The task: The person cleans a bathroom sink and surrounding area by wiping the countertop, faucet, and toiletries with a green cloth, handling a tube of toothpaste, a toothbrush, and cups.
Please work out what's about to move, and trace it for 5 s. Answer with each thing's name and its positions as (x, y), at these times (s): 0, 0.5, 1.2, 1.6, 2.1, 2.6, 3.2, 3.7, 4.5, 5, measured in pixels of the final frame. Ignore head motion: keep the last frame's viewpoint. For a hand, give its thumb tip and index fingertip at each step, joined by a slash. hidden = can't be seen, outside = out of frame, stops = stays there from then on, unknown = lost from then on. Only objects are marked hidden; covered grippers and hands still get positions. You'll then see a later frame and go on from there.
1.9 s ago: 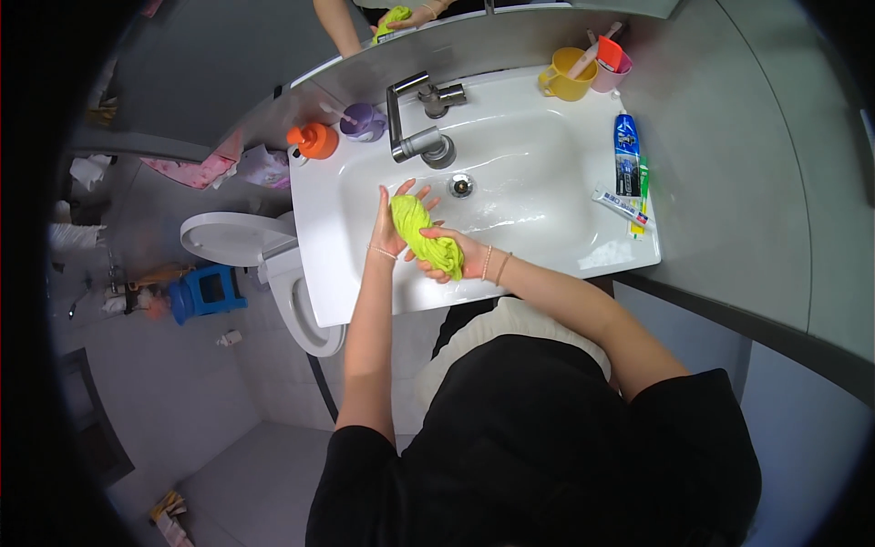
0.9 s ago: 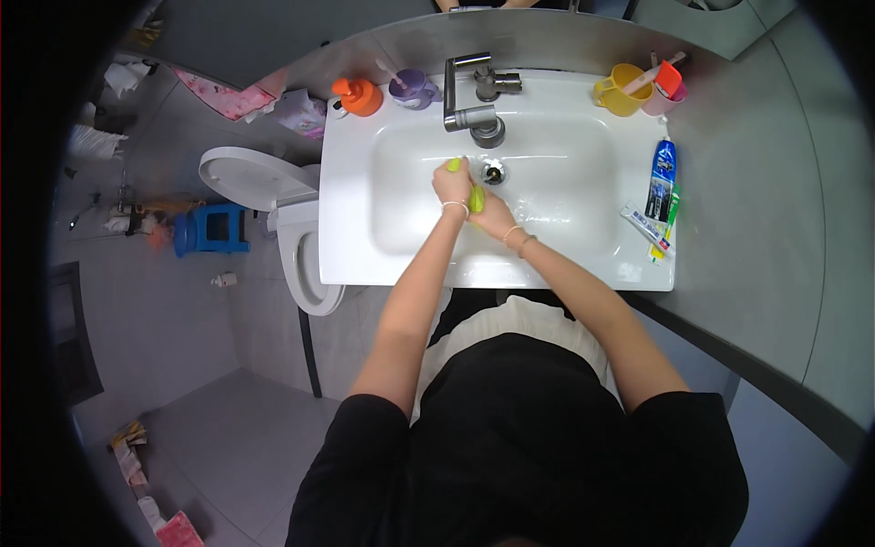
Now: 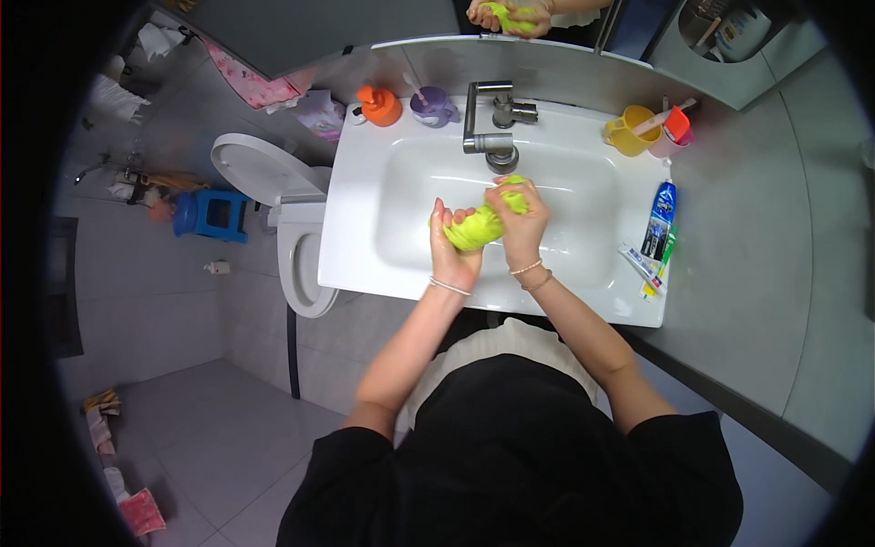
lime green cloth: (481, 223) (482, 223) (492, 226) (496, 227) (452, 226) (388, 221) (359, 162) (358, 275) (459, 275) (405, 284)
left hand: (431, 205)/(440, 220) (525, 204)/(496, 205) (526, 210)/(514, 220) (516, 207)/(504, 216) (457, 203)/(439, 198) (353, 218)/(376, 213) (269, 286)/(282, 285) (283, 246)/(297, 247) (290, 248)/(301, 253) (299, 245)/(309, 247)
right hand: (494, 190)/(501, 190) (460, 276)/(469, 272) (483, 257)/(482, 252) (484, 259)/(484, 254) (461, 229)/(465, 189) (405, 189)/(398, 183) (349, 170)/(342, 152) (361, 298)/(339, 286) (458, 291)/(467, 261) (406, 308)/(391, 282)

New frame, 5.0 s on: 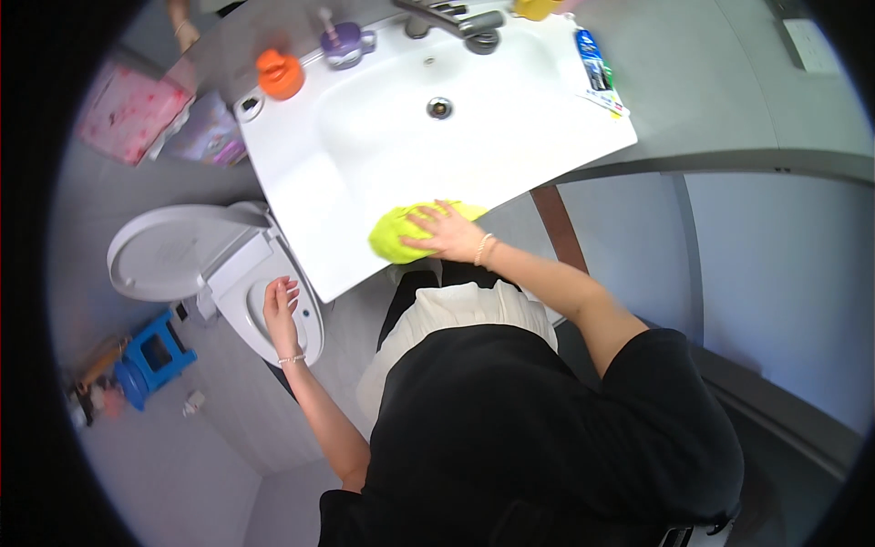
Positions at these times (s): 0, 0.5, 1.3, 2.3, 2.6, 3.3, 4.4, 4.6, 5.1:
lime green cloth: (417, 231) (562, 151) (577, 144) stops
blue and black toothpaste tube: (592, 60) (592, 60) (572, 62) outside outside outside outside hidden hidden
white toothpaste tube: (603, 101) (603, 101) (586, 103) (585, 35) (555, 34) (576, 48) (588, 8) (576, 17) outside
left hand: (278, 282)/(287, 279) (392, 188)/(396, 187) (564, 112)/(569, 93) (549, 43)/(542, 34) (496, 53)/(487, 41) (530, 62)/(520, 53) outside (552, 1)/(548, 3) (519, 77)/(514, 74)
right hand: (430, 255)/(402, 239) (573, 178)/(563, 148) (581, 90)/(588, 89) outside outside outside (588, 12)/(582, 4) (561, 45)/(558, 33) outside

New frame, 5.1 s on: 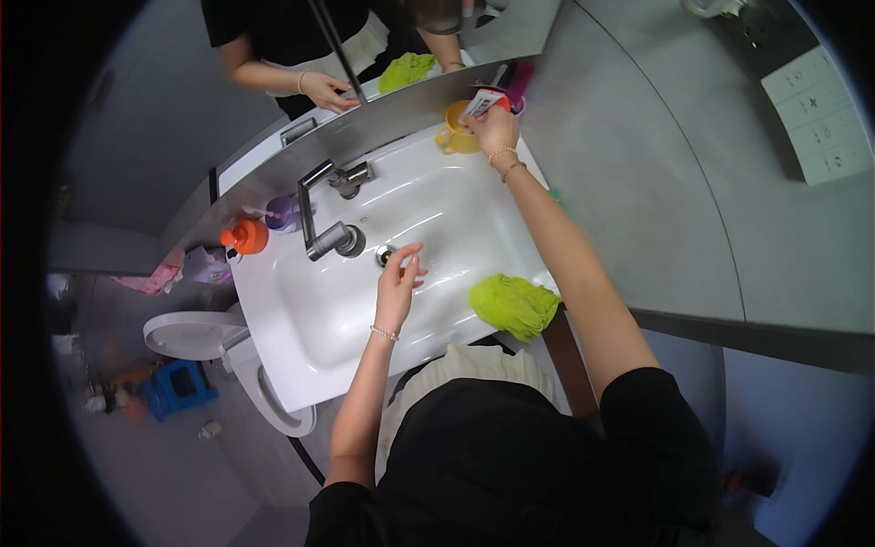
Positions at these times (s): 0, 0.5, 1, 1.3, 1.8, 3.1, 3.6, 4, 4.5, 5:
lime green cloth: (514, 305) (514, 305) (514, 305) (514, 305) (514, 305) (514, 305) (514, 305) (514, 305) (517, 292) (525, 239)
green and yellow toothpaste tube: (556, 200) (557, 214) (557, 224) (557, 207) (523, 99) stops
small white toothpaste cap: hidden hidden hidden hidden hidden (521, 134) (491, 166) (439, 256) (406, 313) (383, 324)
left hand: (414, 256)/(419, 247) (375, 292)/(381, 284) (424, 295)/(426, 287) (414, 318)/(414, 307) (377, 346)/(377, 336) (414, 329)/(412, 317) (413, 316)/(415, 305) (426, 256)/(438, 251) (393, 304)/(404, 298) (374, 311)/(385, 313)
right hand: (464, 121)/(478, 120) (507, 132)/(510, 128) (549, 252)/(571, 249) (558, 230)/(566, 229) (538, 75)/(540, 78) (522, 139)/(522, 135) (498, 172)/(504, 165) (453, 269)/(461, 243) (528, 273)/(531, 265) (512, 213)/(539, 194)

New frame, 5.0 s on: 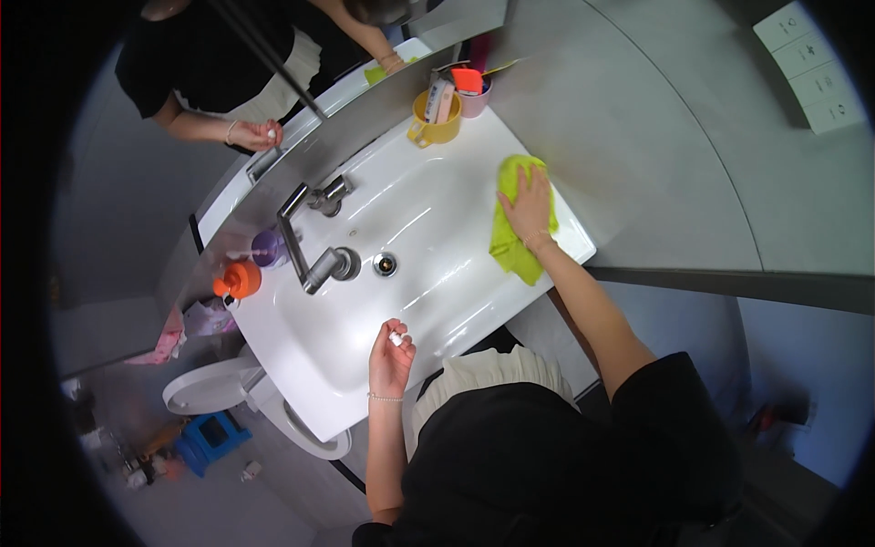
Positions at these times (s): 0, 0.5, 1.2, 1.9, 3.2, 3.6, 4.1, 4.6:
lime green cloth: (521, 219) (509, 182) stops
blue and black toothpaste tube: hidden (484, 83) (485, 75) (548, 74) (455, 244) (442, 275) (420, 322) (428, 298)
small white toothpaste cap: (396, 338) (396, 327) (387, 349) (388, 350) (345, 300) (326, 312) (319, 300) (313, 284)
left hand: (384, 326)/(395, 325) (385, 320)/(391, 310) (376, 346)/(379, 335) (380, 346)/(382, 336) (327, 304)/(331, 293) (326, 310)/(323, 293) (320, 304)/(315, 285) (300, 300)/(314, 255)
right hand: (500, 194)/(524, 168) (506, 64)/(503, 45) (502, 52)/(502, 49) (622, 103)/(613, 94) (549, 235)/(536, 226) (534, 263)/(533, 256) (488, 330)/(473, 328) (474, 326)/(468, 311)

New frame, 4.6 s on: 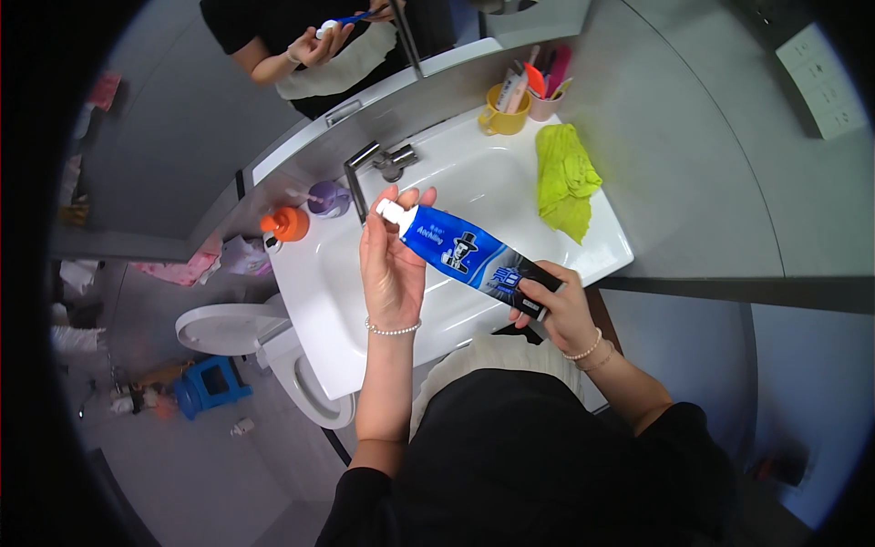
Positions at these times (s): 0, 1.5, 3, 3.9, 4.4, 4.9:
blue and black toothpaste tube: (479, 260) (441, 291) (456, 327) (450, 291) (460, 292) (613, 65)
small white toothpaste cap: (387, 209) (346, 252) (380, 272) (387, 266) (414, 285) hidden
left hand: (373, 218)/(393, 185) (344, 243)/(376, 251) (371, 282)/(411, 279) (357, 262)/(412, 267) (405, 270)/(421, 281) (374, 278)/(412, 249)
right hand: (519, 290)/(515, 278) (472, 340)/(465, 296) (425, 318)/(408, 326) (427, 318)/(422, 274) (439, 316)/(443, 272) (573, 70)/(577, 64)

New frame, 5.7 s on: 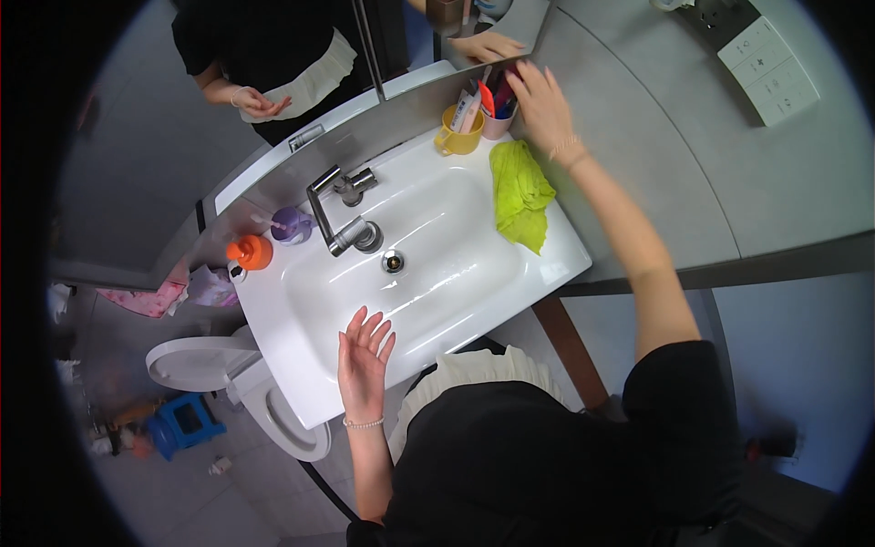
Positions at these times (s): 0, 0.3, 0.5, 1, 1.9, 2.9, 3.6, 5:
lime green cloth: (521, 193) (520, 192) (516, 183) (547, 255) (618, 75) (601, 278) (533, 221) (461, 156)
white toothpaste tube: (462, 111) (462, 111) (462, 111) (462, 111) (462, 111) (462, 111) (462, 111) (424, 271)
yellow cup with toothbrush: (461, 130) (461, 130) (461, 130) (461, 130) (461, 130) (461, 130) (461, 130) (443, 277)
left hand: (340, 334)/(364, 311) (366, 317)/(393, 297) (374, 318)/(398, 301) (393, 298)/(419, 287) (370, 318)/(392, 307) (347, 316)/(373, 301) (330, 343)/(351, 328) (424, 300)/(433, 304)
right hand: (523, 96)/(516, 76) (493, 189)/(516, 155) (487, 183)/(502, 155) (541, 268)/(540, 244) (582, 90)/(585, 80) (591, 286)/(590, 275) (518, 236)/(520, 212) (440, 160)/(442, 137)

